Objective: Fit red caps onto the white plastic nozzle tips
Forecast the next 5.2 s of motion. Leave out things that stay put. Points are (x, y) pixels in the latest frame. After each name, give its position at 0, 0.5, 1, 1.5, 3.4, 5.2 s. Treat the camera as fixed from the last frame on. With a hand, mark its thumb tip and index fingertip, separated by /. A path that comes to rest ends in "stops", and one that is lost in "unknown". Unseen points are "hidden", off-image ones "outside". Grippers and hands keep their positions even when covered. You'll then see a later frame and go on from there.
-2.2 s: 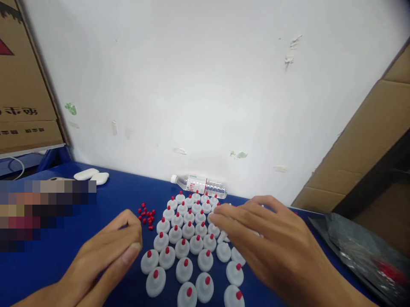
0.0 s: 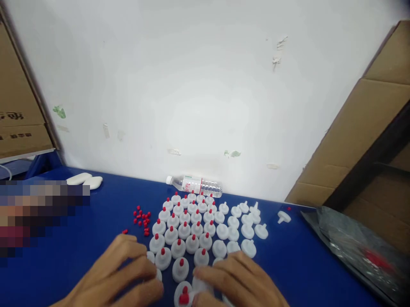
white plastic nozzle: (200, 286) (234, 246) (259, 217) (242, 270) (239, 273) (239, 273)
white plastic nozzle: (230, 294) (230, 294) (230, 294) (230, 294) (242, 236) (261, 263)

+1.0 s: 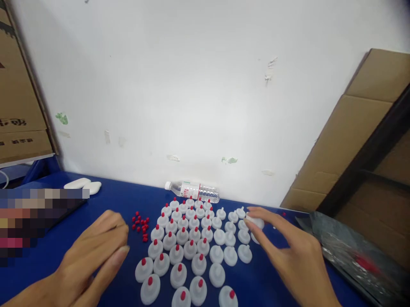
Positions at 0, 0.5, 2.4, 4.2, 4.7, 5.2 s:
white plastic nozzle: (254, 222) (238, 274) (235, 276) stops
white plastic nozzle: (228, 298) (228, 298) (238, 241) (257, 268) stops
left hand: (117, 246)/(110, 271) (142, 226)/(148, 232) (131, 242)/(126, 262) unknown
right hand: (253, 223)/(250, 213) (242, 274)/(240, 275) (238, 249)/(234, 244) unknown

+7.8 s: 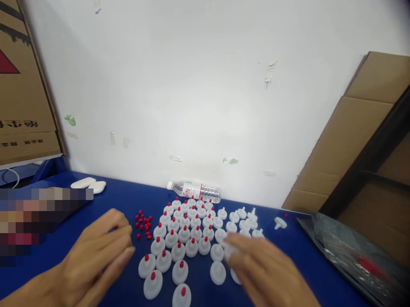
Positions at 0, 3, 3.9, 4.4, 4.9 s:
white plastic nozzle: (204, 246) (244, 239) (278, 254) (282, 252) (287, 254)
left hand: (127, 254)/(122, 276) (135, 259)/(131, 284) (148, 227)/(145, 242) (148, 227)/(146, 239) (149, 225)/(149, 234)

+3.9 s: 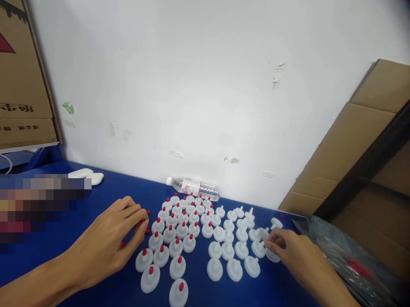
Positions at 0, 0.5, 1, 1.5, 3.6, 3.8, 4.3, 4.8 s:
white plastic nozzle: (273, 253) (277, 252) (282, 253) hidden hidden (262, 246) stops
white plastic nozzle: (207, 230) (207, 230) (207, 230) (207, 230) (246, 222) (257, 214) (260, 222) hidden
left hand: (148, 222)/(144, 236) (148, 221)/(145, 233) (148, 219)/(147, 228) (147, 221)/(154, 220) (136, 261)/(134, 283) (143, 252)/(146, 264) (149, 228)/(149, 233) (149, 228)/(150, 225)
right hand: (271, 241)/(270, 249) (280, 248)/(274, 239) (285, 252)/(281, 251) (238, 238)/(236, 231) (246, 223)/(240, 215) (262, 213)/(252, 208) (265, 212)/(257, 214) (208, 227)/(201, 219)

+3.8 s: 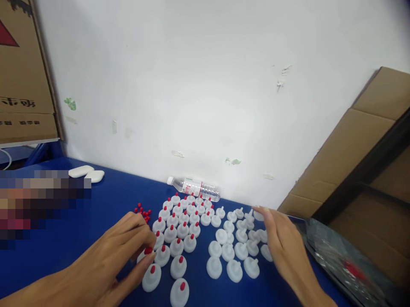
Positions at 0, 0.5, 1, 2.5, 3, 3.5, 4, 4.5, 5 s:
white plastic nozzle: (258, 215) (261, 223) hidden hidden hidden hidden hidden hidden hidden
white plastic nozzle: (205, 219) (205, 219) (205, 219) (267, 215) (275, 225) hidden hidden hidden hidden
white plastic nozzle: hidden hidden hidden (210, 212) (210, 212) (210, 212) (190, 234) (216, 216) (231, 206)
left hand: (146, 251)/(149, 262) (152, 227)/(150, 232) (150, 227)/(151, 224) (140, 228)/(137, 243) (151, 230)/(154, 233) (149, 228)/(158, 219) (156, 240)/(160, 226) (150, 254)/(149, 269) (151, 226)/(146, 230)
right hand: (263, 215)/(253, 209) (266, 214)/(257, 215) (209, 227)/(202, 219) (262, 214)/(259, 213) (279, 227)/(273, 230) (212, 220)/(207, 211) (183, 243)/(181, 236) (170, 261)/(174, 272) (231, 199)/(228, 207)

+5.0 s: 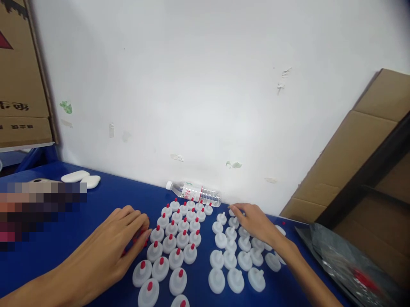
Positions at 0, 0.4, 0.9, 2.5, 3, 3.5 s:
white plastic nozzle: (208, 209) (208, 209) (208, 210) (158, 269) (217, 216) (243, 192)
right hand: (232, 204)/(229, 213) (230, 203)/(230, 216) (210, 215)/(203, 211) (143, 296)/(151, 305) unknown

